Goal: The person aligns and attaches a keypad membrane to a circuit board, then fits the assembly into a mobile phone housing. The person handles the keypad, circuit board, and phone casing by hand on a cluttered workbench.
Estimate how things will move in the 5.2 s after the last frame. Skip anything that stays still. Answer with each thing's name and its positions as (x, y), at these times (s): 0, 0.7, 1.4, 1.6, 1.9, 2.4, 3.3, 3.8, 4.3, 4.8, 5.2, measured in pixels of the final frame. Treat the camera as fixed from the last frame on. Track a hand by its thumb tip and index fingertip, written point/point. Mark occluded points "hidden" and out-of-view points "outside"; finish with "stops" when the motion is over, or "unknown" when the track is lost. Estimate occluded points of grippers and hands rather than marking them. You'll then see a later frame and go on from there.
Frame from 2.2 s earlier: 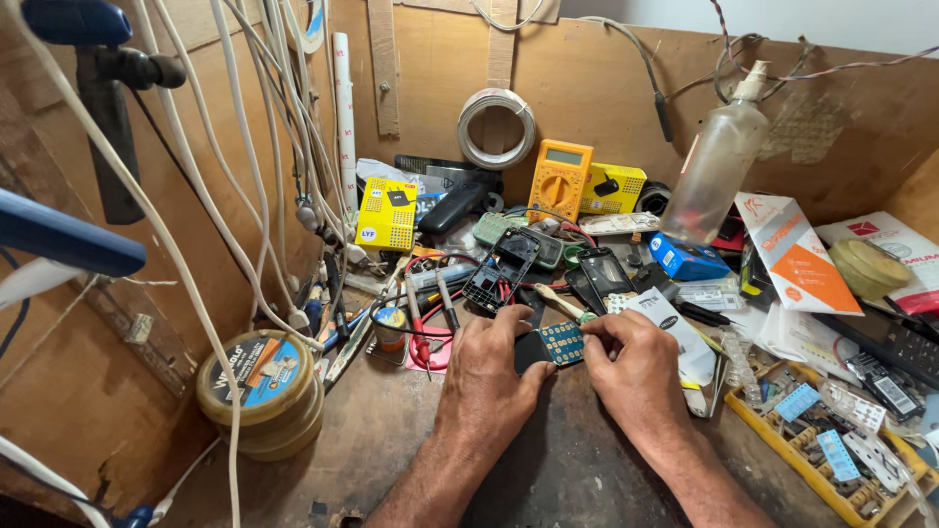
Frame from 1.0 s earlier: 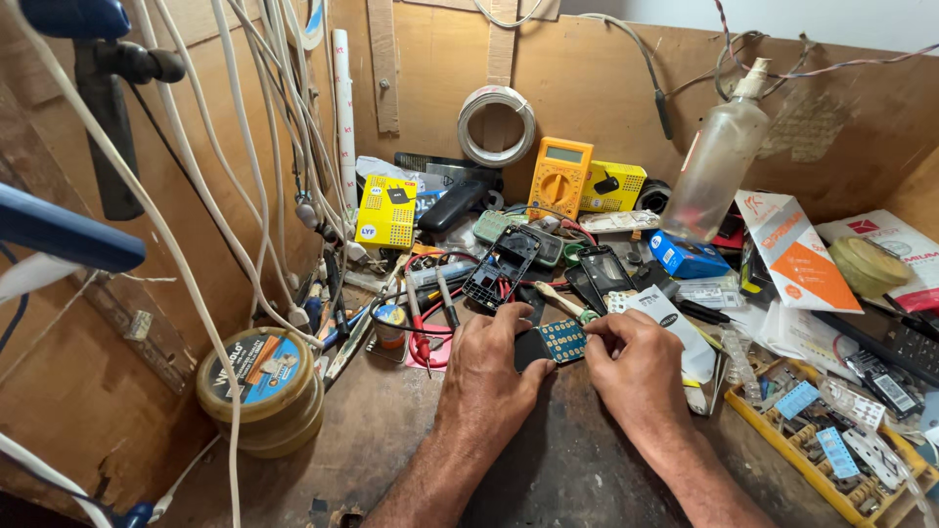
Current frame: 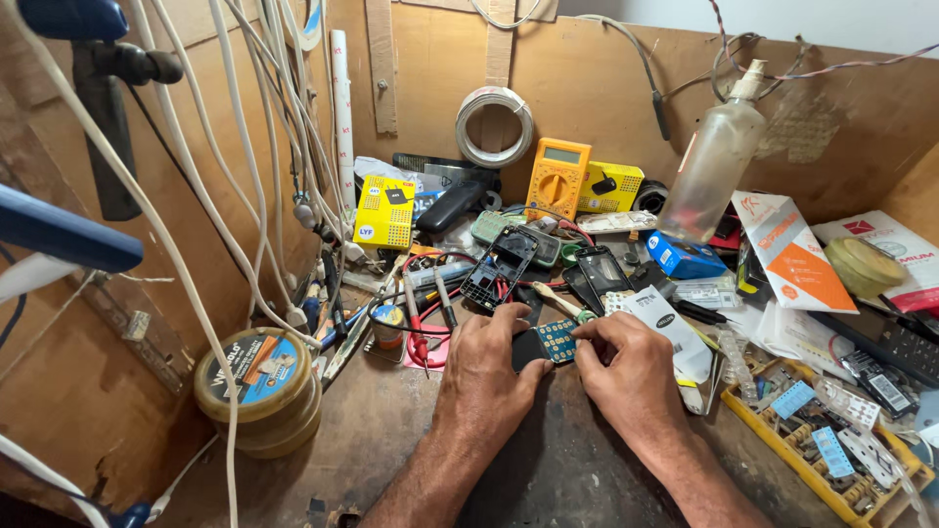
blue phone circuit board with screen: (544, 345) (543, 343) (564, 348) (574, 355) (579, 357) (576, 352) (586, 346) (605, 361) stops
white keypad dome membrane: (618, 302) (618, 302) (618, 302) (618, 302) (618, 302) (618, 302) (632, 314) (628, 313) (589, 302) (601, 309) (596, 323)
left hand: (544, 366)/(524, 313) (543, 367)/(523, 312) (544, 367)/(538, 313) (552, 376)/(552, 318) (554, 380)/(563, 323) (516, 375)/(562, 322) (546, 360)/(553, 305) (605, 321)/(603, 275) (566, 317)/(553, 287) (564, 315)/(556, 291) (564, 324)/(553, 291)
right hand: (583, 344)/(580, 333) (570, 347)/(569, 336) (617, 374)/(616, 362) (642, 362)/(648, 352) (665, 335)/(688, 297) (665, 319)/(672, 301) (618, 328)/(636, 308) (623, 332)/(629, 308) (631, 291)/(612, 281) (601, 320)/(597, 321) (593, 333)/(611, 345)

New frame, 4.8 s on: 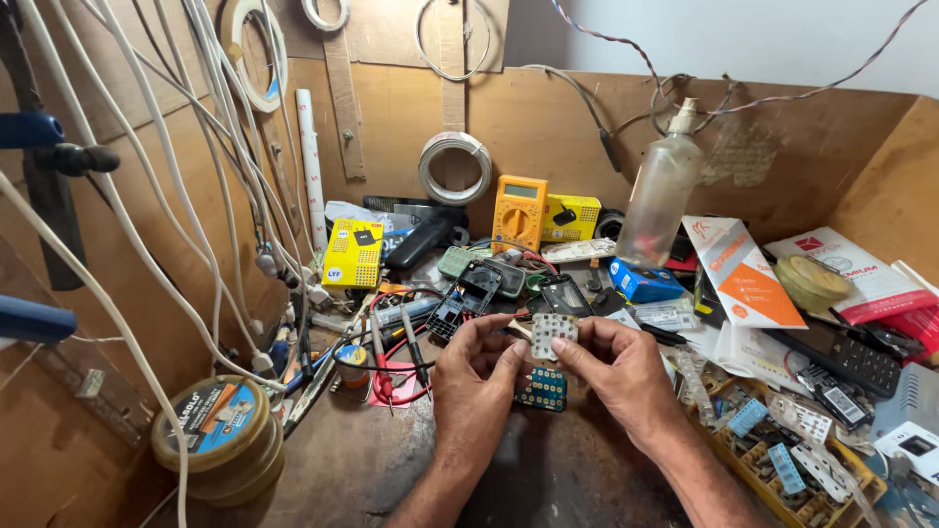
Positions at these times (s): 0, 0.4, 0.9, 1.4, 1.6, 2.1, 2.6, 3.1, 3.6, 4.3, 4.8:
blue phone circuit board with screen: (536, 387) (536, 387) (536, 387) (536, 387) (536, 387) (536, 387) (536, 387) (536, 387) (515, 385) (505, 341) (517, 330)
white keypad dome membrane: (553, 336) (549, 350) (539, 348) (535, 350) (536, 348) (548, 331) (532, 353) (545, 352) (540, 360) (583, 320) (574, 324)
left hand: (520, 343)/(512, 321) (521, 353)/(510, 321) (513, 349)/(501, 321) (509, 350)/(495, 323) (512, 350)/(496, 322) (493, 326)/(502, 344) (507, 341)/(511, 342) (460, 327)/(467, 325) (483, 381)/(445, 361) (476, 313)/(483, 320) (515, 337)/(504, 308)
right hand: (558, 346)/(556, 347) (551, 359)/(569, 370) (575, 332)/(566, 346) (564, 341)/(559, 347) (561, 345)/(556, 344) (570, 336)/(569, 341) (549, 349)/(552, 339) (557, 350)/(556, 355) (551, 356)/(554, 361) (601, 318)/(597, 322) (589, 323)/(586, 321)

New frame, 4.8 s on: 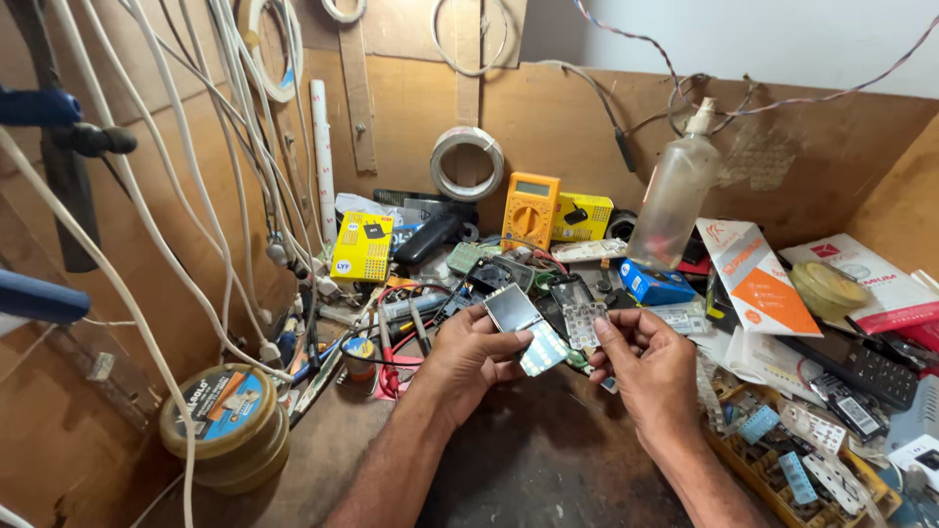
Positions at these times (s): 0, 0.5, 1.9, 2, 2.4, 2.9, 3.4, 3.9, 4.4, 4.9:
blue phone circuit board with screen: (527, 329) (512, 322) (511, 333) (511, 333) (511, 334) (513, 333) (514, 332) (514, 331) stops
white keypad dome membrane: (584, 324) (572, 328) (560, 336) (559, 336) (561, 334) (587, 326) (599, 342) (582, 334) (582, 334) hidden
thin metal needle: hidden hidden hidden hidden hidden hidden (579, 399) (571, 398) (570, 344) hidden
left hand: (523, 335)/(513, 306) (517, 341)/(520, 308) (517, 349)/(531, 315) (517, 342)/(530, 319) (519, 339)/(537, 325) (521, 341)/(536, 321) (525, 357)/(530, 318) (523, 352)/(528, 320) (519, 346)/(530, 330) (514, 349)/(527, 336)
right hand: (599, 323)/(596, 321) (590, 331)/(588, 327) (577, 332)/(579, 332) (577, 333)/(579, 332) (579, 330)/(580, 331) (606, 323)/(607, 323) (616, 336)/(626, 333) (572, 405)/(586, 390) (578, 352)/(583, 358) (530, 341)/(528, 333)

